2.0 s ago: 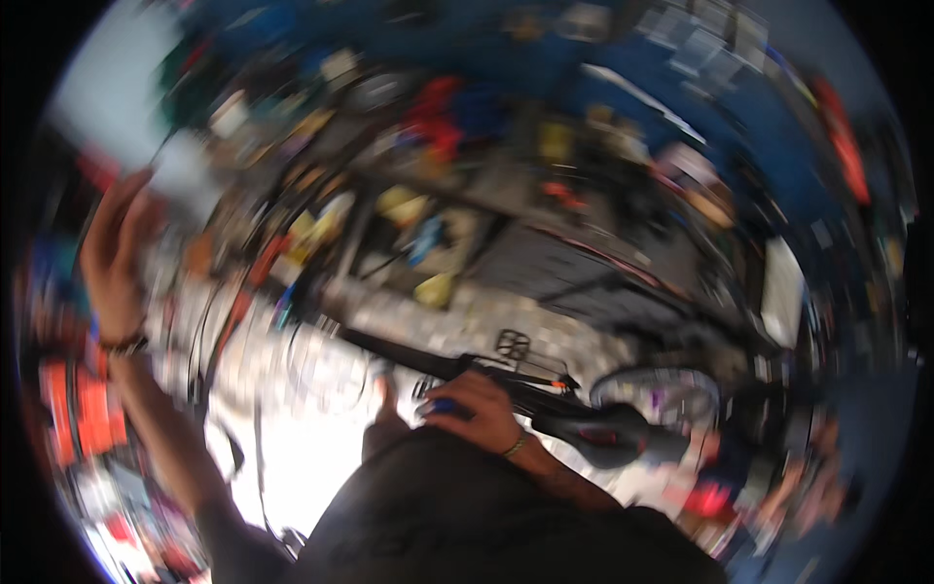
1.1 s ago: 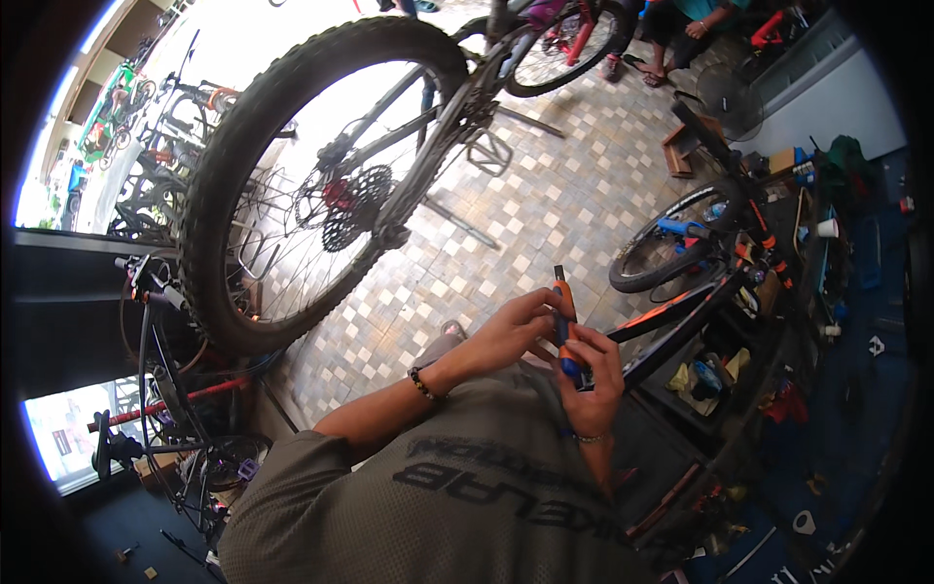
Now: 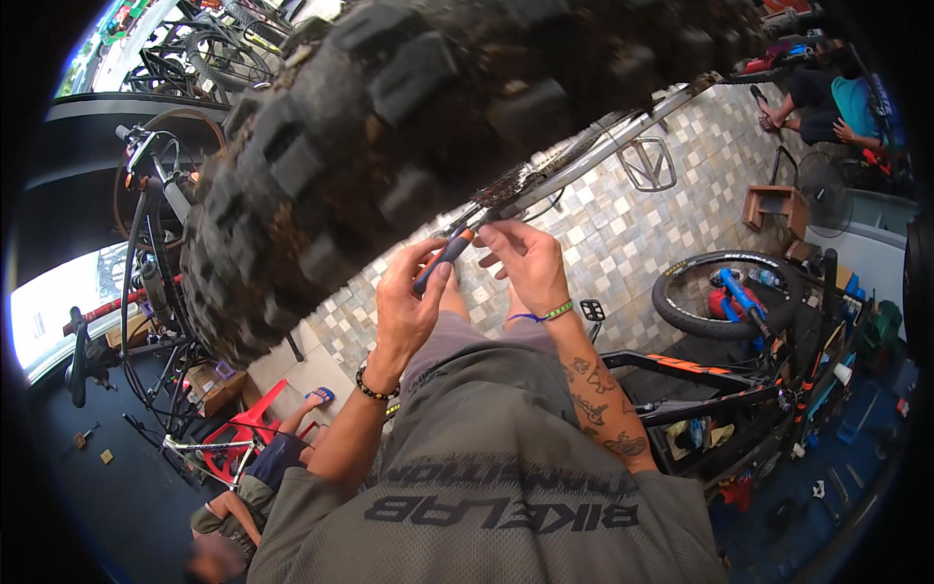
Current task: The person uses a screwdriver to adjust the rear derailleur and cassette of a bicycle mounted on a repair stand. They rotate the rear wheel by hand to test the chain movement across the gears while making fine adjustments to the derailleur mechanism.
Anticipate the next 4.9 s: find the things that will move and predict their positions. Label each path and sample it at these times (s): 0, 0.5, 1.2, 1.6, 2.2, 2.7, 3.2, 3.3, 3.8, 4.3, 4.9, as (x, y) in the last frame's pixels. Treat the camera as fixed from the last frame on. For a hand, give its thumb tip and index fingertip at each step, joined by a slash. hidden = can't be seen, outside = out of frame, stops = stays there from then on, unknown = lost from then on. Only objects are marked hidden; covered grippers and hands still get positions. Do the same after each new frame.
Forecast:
blue and orange utility knife: (444, 258) (443, 249) (443, 236) (437, 238) (435, 234) (434, 235) (431, 235) (432, 234) (434, 232) (435, 230) (438, 223)
left hand: (444, 266)/(438, 242) (441, 267)/(435, 245) (441, 245)/(438, 222) (432, 248)/(431, 226) (430, 249)/(430, 220) (427, 251)/(426, 223) (424, 251)/(420, 226) (425, 252)/(422, 224) (419, 251)/(421, 224) (427, 246)/(425, 219) (424, 236)/(423, 215)
right hand: (483, 230)/(481, 233) (478, 220)/(474, 219) (473, 220)/(470, 217) (466, 217)/(462, 219) (465, 219)/(463, 218) (463, 222)/(460, 218) (458, 221)/(459, 220) (456, 222)/(458, 218) (461, 221)/(464, 214) stops

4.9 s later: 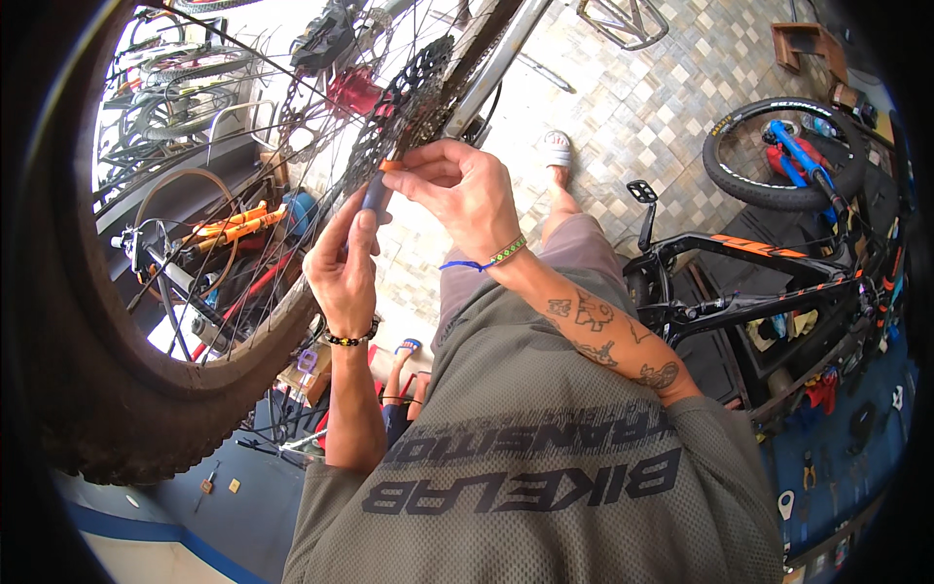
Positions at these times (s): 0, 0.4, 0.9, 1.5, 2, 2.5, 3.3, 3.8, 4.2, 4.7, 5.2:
blue and orange utility knife: (375, 194) (366, 210) (373, 205) (374, 208) (367, 202) (353, 204) (361, 193) (367, 195) (369, 184) (372, 184) (364, 192)
left hand: (366, 215)/(362, 191) (359, 230)/(349, 202) (369, 225)/(359, 198) (369, 228)/(359, 199) (361, 225)/(352, 197) (346, 224)/(332, 197) (355, 212)/(341, 181) (364, 213)/(351, 182) (363, 202)/(350, 171) (367, 205)/(354, 171) (357, 210)/(343, 177)
right hand: (392, 183)/(403, 166) (387, 198)/(388, 181) (389, 189)/(394, 179) (391, 197)/(392, 175) (385, 194)/(390, 175) (381, 188)/(381, 178) (382, 186)/(392, 162) (385, 184)/(391, 163) (388, 182)/(392, 160) (390, 184)/(396, 161) (384, 188)/(389, 164)

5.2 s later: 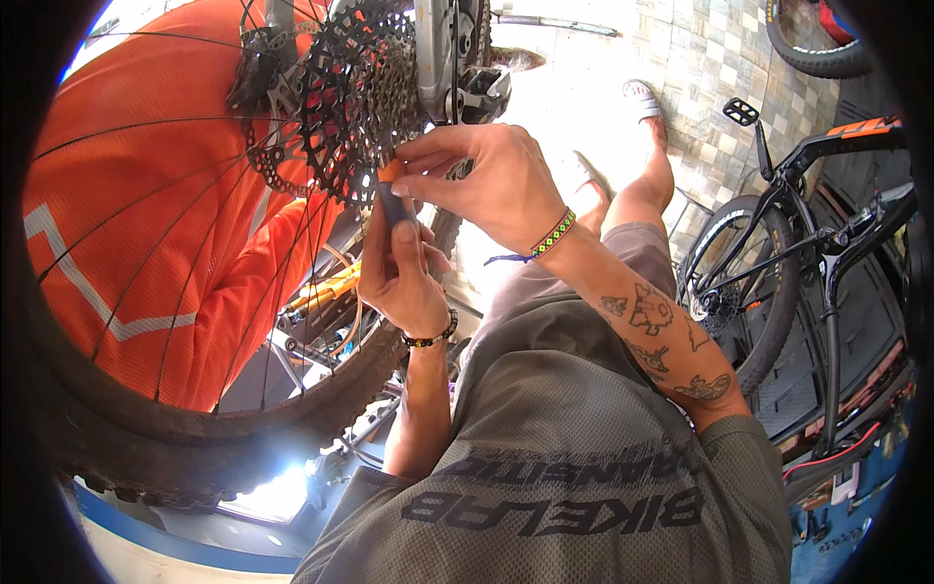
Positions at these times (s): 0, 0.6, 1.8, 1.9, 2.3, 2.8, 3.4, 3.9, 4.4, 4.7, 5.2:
blue and orange utility knife: (394, 200) (392, 198) (387, 205) (387, 204) (390, 197) (391, 195) (393, 250) (408, 271) (427, 289) (425, 282) (430, 276)
left hand: (398, 223)/(377, 195) (399, 221)/(377, 194) (395, 230)/(370, 202) (395, 229)/(371, 201) (396, 226)/(373, 197) (399, 222)/(375, 194) (395, 278)/(371, 242) (411, 298)/(395, 266) (426, 312)/(407, 277) (425, 311)/(408, 275) (428, 301)/(411, 271)
right hand: (402, 186)/(405, 159) (398, 179)/(405, 159) (390, 186)/(399, 167) (395, 189)/(403, 164) (393, 184)/(400, 158) (403, 174)/(408, 149) (398, 113)/(403, 103) (398, 89)/(403, 80) (411, 82)/(413, 73) (415, 82)/(417, 73) (437, 72)/(435, 47)

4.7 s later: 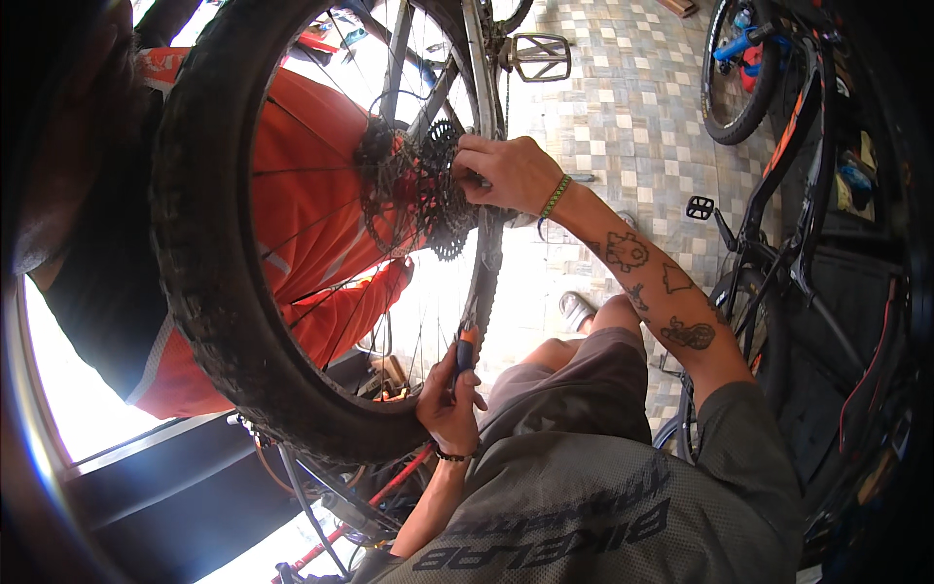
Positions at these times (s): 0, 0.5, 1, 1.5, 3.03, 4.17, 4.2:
blue and orange utility knife: (466, 349) (469, 345) (449, 257) (437, 251) (443, 276) (440, 253) (441, 253)
left hand: (465, 373)/(449, 346) (467, 368)/(454, 340) (450, 270)/(436, 260) (442, 264)/(428, 252) (447, 290)/(429, 272) (446, 266)/(431, 254) (446, 265)/(431, 253)
right hand: (470, 182)/(472, 176) (488, 171)/(486, 156) (474, 175)/(473, 162) (467, 189)/(463, 177) (463, 184)/(468, 175) (469, 173)/(469, 166) (470, 175)/(469, 167)

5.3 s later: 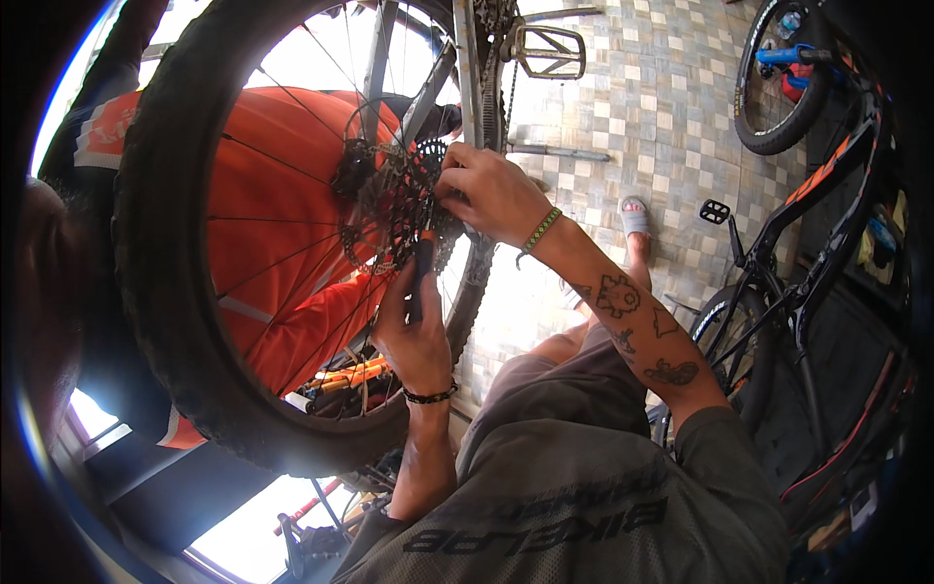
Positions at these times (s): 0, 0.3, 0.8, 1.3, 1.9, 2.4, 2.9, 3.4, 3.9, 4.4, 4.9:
blue and orange utility knife: (422, 266) (421, 268) (412, 265) (414, 261) (405, 275) (402, 283) (417, 285) (414, 296) (420, 296) (419, 285) (427, 278)
left hand: (425, 280)/(411, 265) (423, 285)/(407, 268) (416, 281)/(396, 256) (421, 279)/(403, 254) (407, 303)/(388, 271) (406, 305)/(386, 275) (417, 304)/(401, 278) (417, 320)/(399, 293) (425, 315)/(404, 287) (423, 305)/(403, 279) (433, 298)/(414, 269)
right hand: (447, 200)/(448, 195) (447, 199)/(450, 196) (445, 200)/(444, 191) (447, 200)/(448, 195) (443, 203)/(446, 191) (437, 197)/(445, 190) (531, 173)/(539, 162) (453, 214)/(457, 205) (455, 204)/(455, 195) (529, 172)/(531, 149) (462, 221)/(460, 199)

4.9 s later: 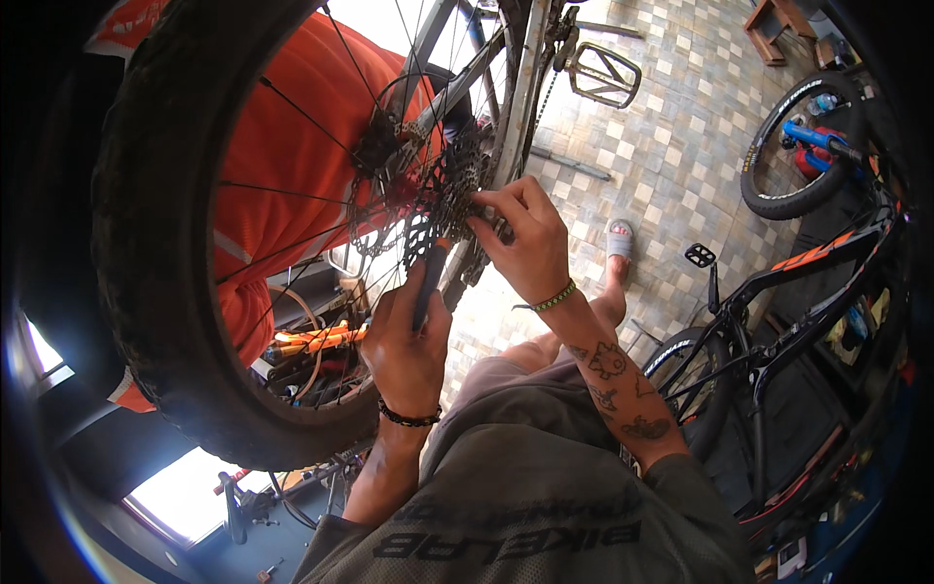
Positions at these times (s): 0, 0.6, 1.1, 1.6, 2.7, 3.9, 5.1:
blue and orange utility knife: (430, 276) (431, 273) (424, 280) (422, 273) (424, 260) (432, 311) (433, 283)
left hand: (433, 298)/(419, 264) (434, 296)/(419, 263) (424, 303)/(411, 269) (421, 294)/(406, 260) (423, 281)/(411, 244) (434, 337)/(424, 306) (437, 305)/(424, 275)
right hand: (475, 223)/(481, 201) (475, 225)/(481, 196) (473, 223)/(480, 196) (472, 225)/(481, 198) (472, 224)/(478, 198) (535, 218)/(547, 214) (422, 129)/(439, 91)

